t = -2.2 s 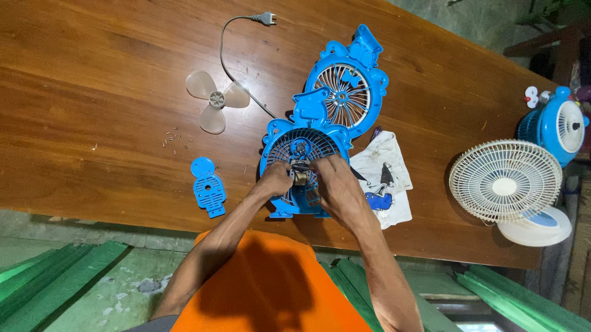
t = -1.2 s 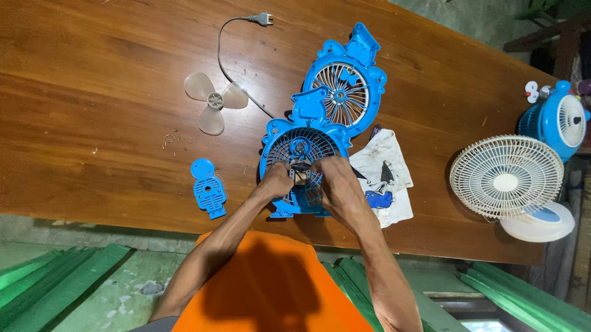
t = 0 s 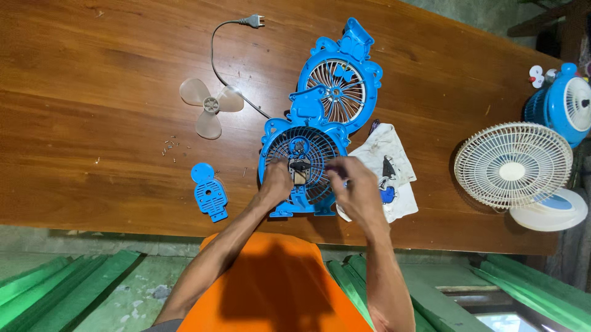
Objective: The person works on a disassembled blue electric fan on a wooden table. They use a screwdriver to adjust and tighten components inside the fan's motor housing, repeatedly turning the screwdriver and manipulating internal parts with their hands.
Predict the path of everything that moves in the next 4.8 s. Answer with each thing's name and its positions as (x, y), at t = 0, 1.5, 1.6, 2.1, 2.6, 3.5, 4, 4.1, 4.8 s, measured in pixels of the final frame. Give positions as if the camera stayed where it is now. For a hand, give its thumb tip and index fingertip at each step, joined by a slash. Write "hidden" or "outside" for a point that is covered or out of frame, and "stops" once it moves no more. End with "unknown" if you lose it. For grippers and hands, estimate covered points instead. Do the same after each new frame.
left hand: (285, 174)/(287, 165) (293, 167)/(293, 163) (292, 168)/(292, 164) (292, 171)/(290, 161) (298, 167)/(294, 167) (300, 164)/(297, 165) (300, 164)/(297, 164) (301, 163)/(299, 164) (301, 159)/(300, 161)
right hand: (330, 175)/(330, 166) (362, 207)/(359, 203) (366, 206)/(361, 202) (350, 200)/(355, 197) (344, 187)/(350, 181) (307, 169)/(307, 164) stops

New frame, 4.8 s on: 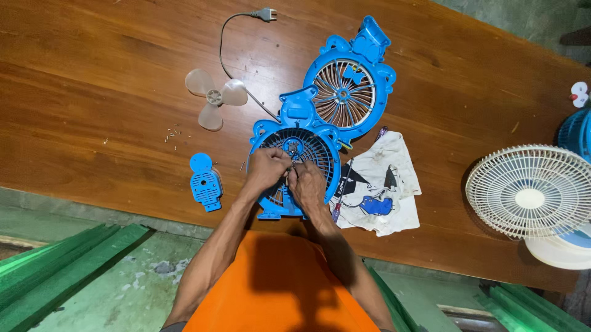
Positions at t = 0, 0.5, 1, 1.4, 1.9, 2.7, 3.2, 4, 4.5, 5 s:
left hand: (288, 161)/(287, 163) (261, 159)/(266, 162) (262, 151)/(262, 170) (288, 175)/(280, 181) (287, 179)/(278, 177) (288, 176)/(277, 171) (287, 175)/(279, 174) (282, 169)/(277, 170) (273, 159)/(275, 168) (271, 162)/(277, 165)

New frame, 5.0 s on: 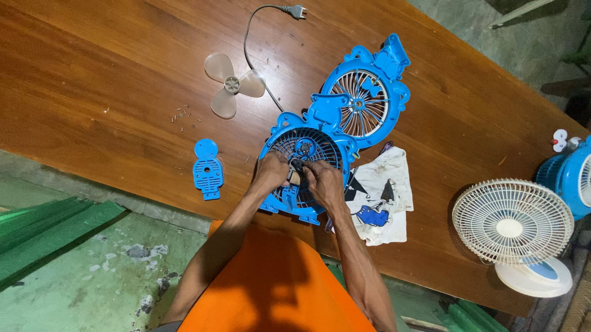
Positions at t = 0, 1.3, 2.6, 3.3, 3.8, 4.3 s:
small metal fan motor: (295, 172) (299, 172) (321, 167) (315, 171) stops
left hand: (284, 156)/(288, 161) (249, 157)/(245, 152) (321, 177)/(321, 170) (283, 152)/(289, 160) (283, 155)/(291, 165) (282, 158)/(291, 171)
right hand: (306, 169)/(306, 163) (321, 177)/(322, 170) (371, 200)/(375, 195) (305, 173)/(332, 170) (301, 172)/(326, 175) (301, 174)/(323, 175)

